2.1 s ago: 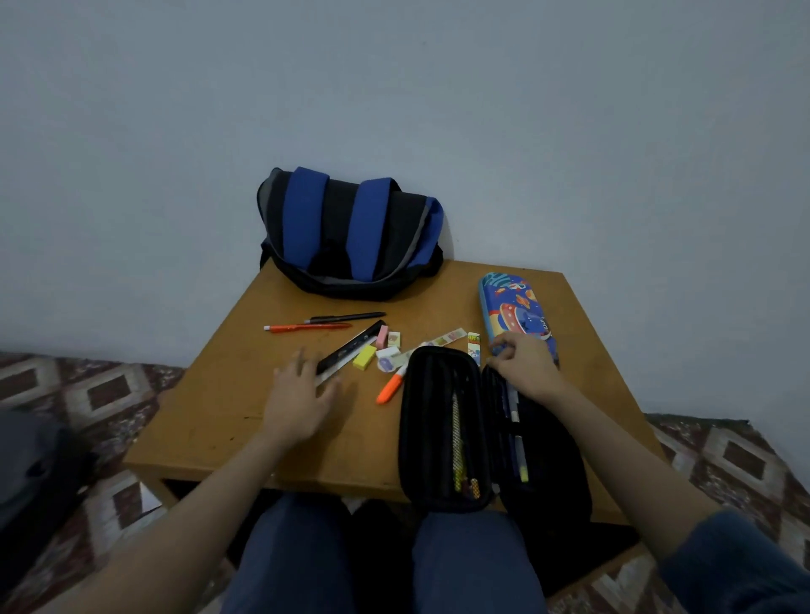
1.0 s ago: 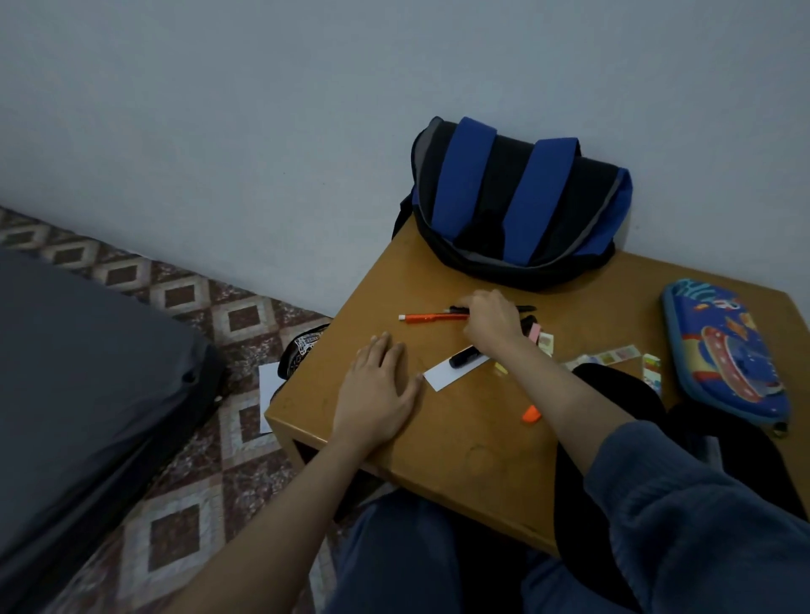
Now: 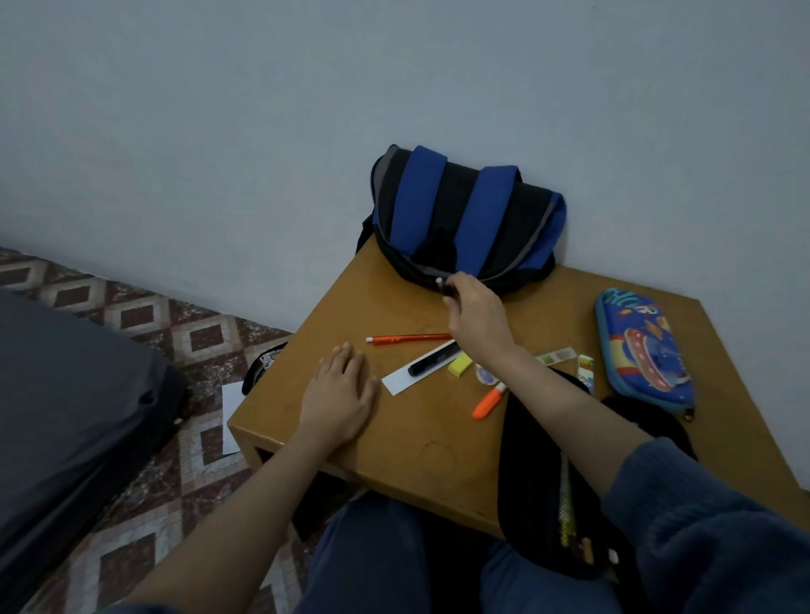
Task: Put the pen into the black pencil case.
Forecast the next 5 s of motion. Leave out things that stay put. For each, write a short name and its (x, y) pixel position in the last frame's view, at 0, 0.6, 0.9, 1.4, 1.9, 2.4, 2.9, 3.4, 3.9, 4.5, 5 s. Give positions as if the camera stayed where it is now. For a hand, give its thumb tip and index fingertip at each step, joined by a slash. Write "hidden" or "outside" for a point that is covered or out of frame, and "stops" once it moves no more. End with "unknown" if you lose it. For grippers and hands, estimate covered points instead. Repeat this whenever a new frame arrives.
black pen: (451, 291) (660, 384) (675, 419) (646, 446) (646, 478) (648, 482) hidden hidden hidden hidden hidden
red-orange pen: (411, 338) (411, 338) (411, 338) (411, 338) (411, 338) (411, 338) (411, 338) (404, 338) (408, 322) (572, 322) (701, 374)
left hand: (376, 370)/(360, 346) (604, 473)/(598, 421) (605, 478)/(602, 428) (606, 479)/(604, 428) (605, 477)/(603, 426) (474, 398)/(465, 357) (377, 376)/(353, 345) (372, 374)/(349, 343) (371, 376)/(349, 344) (366, 378)/(352, 400) (556, 425)/(541, 373)
right hand: (449, 295)/(446, 285) (672, 348)/(681, 317) (681, 386)/(688, 355) (646, 418)/(643, 397) (650, 446)/(637, 427) (621, 400)/(616, 388) (465, 335)/(460, 338) (405, 329)/(403, 317) (405, 319)/(400, 309) (559, 323)/(565, 316) (685, 357)/(684, 344)

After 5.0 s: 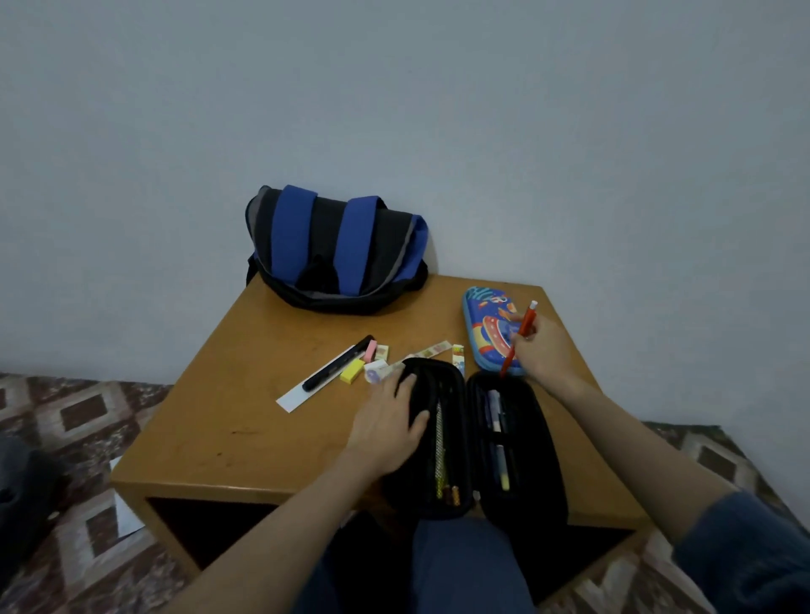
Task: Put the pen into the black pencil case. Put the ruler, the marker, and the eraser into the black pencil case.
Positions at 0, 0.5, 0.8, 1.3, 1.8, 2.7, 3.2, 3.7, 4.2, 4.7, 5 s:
red-orange pen: (519, 337) (526, 369) (519, 382) (519, 418) (522, 444) (512, 433) stops
patterned ruler with round end: (410, 357) (410, 357) (410, 357) (410, 357) (410, 357) (410, 357) (410, 357) (416, 353) (421, 342) (407, 315) (424, 337)
left hand: (428, 402)/(413, 363) (461, 438)/(464, 398) (459, 437)/(458, 396) (460, 436)/(458, 395) (459, 436)/(456, 395) (308, 389)/(291, 369) (260, 400)/(249, 376) (259, 400)/(248, 376) (260, 400)/(249, 376) (274, 393)/(268, 387) (402, 370)/(407, 372)
right hand: (511, 327)/(511, 318) (518, 358)/(529, 324) (510, 375)/(517, 339) (511, 392)/(510, 379) (512, 412)/(513, 399) (472, 371)/(470, 369) (362, 373)/(357, 375) (367, 376)/(369, 349) (371, 344)/(369, 345) (415, 270)/(422, 277) (433, 301)/(416, 312)

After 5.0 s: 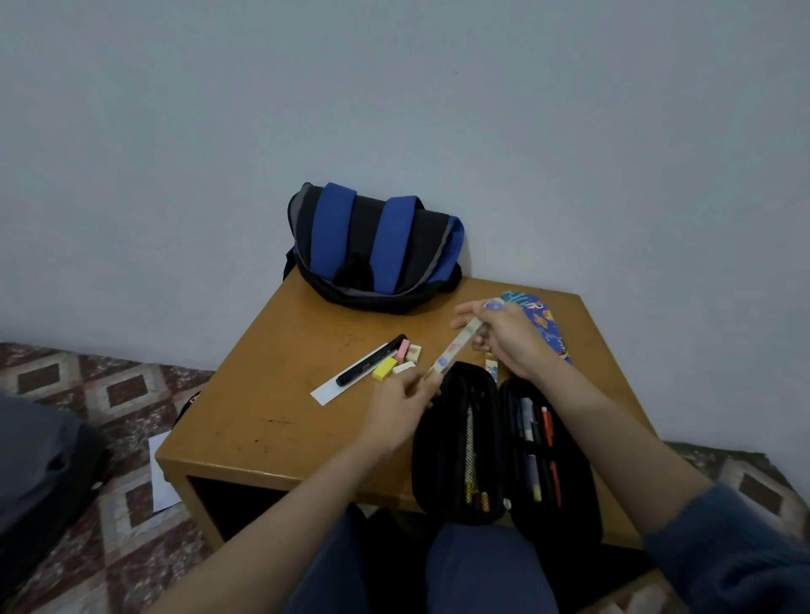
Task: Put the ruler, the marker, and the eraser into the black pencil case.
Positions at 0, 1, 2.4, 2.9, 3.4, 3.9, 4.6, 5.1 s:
patterned ruler with round end: (462, 339) (469, 386) (486, 411) (475, 403) (448, 433) (425, 450) stops
left hand: (438, 371)/(443, 374) (455, 408)/(461, 409) (437, 431)/(432, 434) (427, 425)/(428, 433) (430, 426)/(435, 436) (409, 404)/(416, 414) (297, 394)/(288, 375) (296, 392)/(289, 373)
right hand: (472, 304)/(455, 314) (477, 370)/(473, 370) (485, 399)/(481, 394) (474, 392)/(476, 399) (460, 419)/(458, 431) (458, 402)/(458, 412) (358, 377)/(343, 367) (342, 372)/(336, 369)

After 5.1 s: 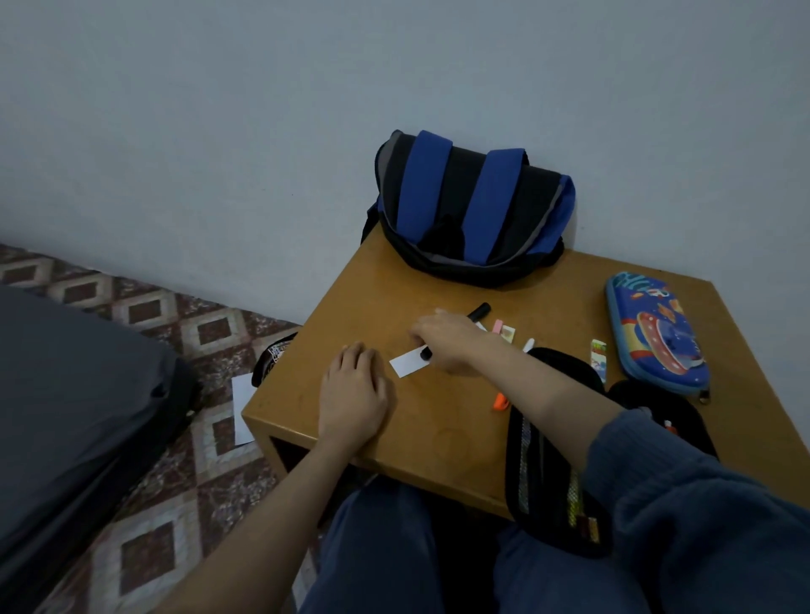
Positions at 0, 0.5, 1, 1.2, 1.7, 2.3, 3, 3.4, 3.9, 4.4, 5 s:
white and red ruler: (430, 351) (435, 348) (429, 330) (425, 336) (439, 336) (571, 350) (554, 446) (551, 434) (535, 444) stops
left hand: (377, 365)/(370, 344) (378, 366)/(371, 345) (379, 368)/(370, 346) (378, 367)/(371, 346) (379, 367)/(370, 345) (522, 397)/(503, 401) (534, 415)/(531, 435) (542, 415)/(541, 437) (460, 378)/(462, 379) (411, 372)/(404, 347) (390, 378)/(394, 341)
right hand: (425, 349)/(419, 345) (420, 351)/(425, 344) (409, 327)/(419, 319) (409, 333)/(413, 330) (421, 329)/(426, 346) (561, 363)/(557, 359) (552, 454)/(555, 461) (543, 425)/(549, 446) (529, 419)/(527, 386) (530, 390)/(524, 392) (440, 366)/(422, 341)

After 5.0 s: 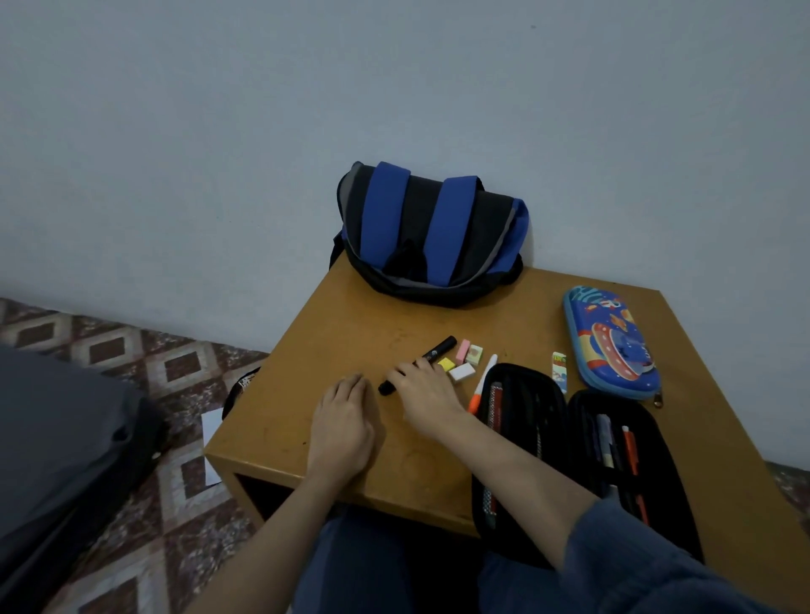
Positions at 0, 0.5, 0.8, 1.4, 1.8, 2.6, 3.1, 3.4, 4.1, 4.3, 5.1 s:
orange and white highlighter: (481, 386) (481, 386) (481, 386) (464, 382) (498, 365) (501, 406) (527, 442) (540, 474) (539, 465) stops
black marker: (419, 363) (419, 363) (419, 363) (419, 363) (419, 363) (419, 363) (419, 363) (419, 363) (419, 363) (418, 365) (459, 347)
left hand: (357, 404)/(361, 366) (385, 385)/(378, 368) (465, 396)/(460, 374) (443, 384)/(443, 369) (468, 320)/(464, 311) (464, 346)/(457, 335) (497, 379)/(492, 365) (524, 427)/(510, 390) (357, 395)/(349, 370) (351, 399)/(348, 369) (349, 399)/(349, 370)
right hand: (406, 388)/(388, 365) (502, 383)/(491, 359) (554, 414)/(551, 390) (552, 415)/(559, 396) (514, 432)/(549, 441) (522, 437)/(532, 443) (533, 427)/(563, 450) (539, 428)/(552, 450) (471, 376)/(461, 378) (426, 383)/(407, 358) (475, 302)/(471, 313)

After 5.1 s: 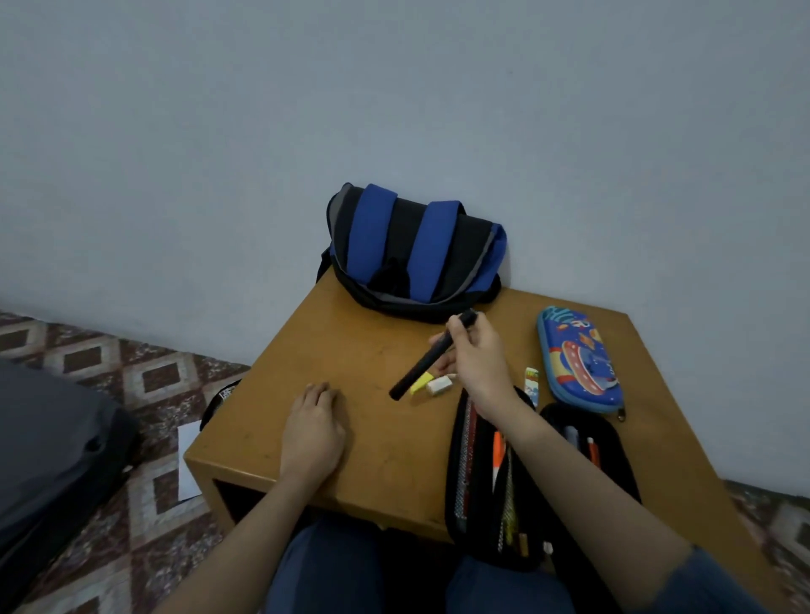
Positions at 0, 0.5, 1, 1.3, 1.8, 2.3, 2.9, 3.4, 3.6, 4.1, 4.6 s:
black marker: (433, 354) (490, 399) (499, 403) (507, 409) (511, 406) (515, 444) (523, 431) (498, 433) (476, 452) stops
left hand: (330, 407)/(331, 380) (473, 435)/(471, 427) (465, 419)/(469, 420) (464, 413)/(471, 451) (485, 425)/(488, 417) (493, 381)/(499, 370) (492, 465)/(469, 454) (467, 450)/(473, 459) (468, 448)/(475, 456) (452, 418)/(459, 434) (436, 448)/(437, 412)
right hand: (451, 316)/(447, 326) (524, 354)/(515, 373) (544, 367)/(533, 384) (545, 368)/(537, 386) (542, 374)/(534, 388) (496, 429)/(497, 429) (527, 409)/(546, 374) (505, 410)/(518, 388) (477, 433)/(490, 406) (477, 440)/(488, 416) (521, 389)/(518, 393)

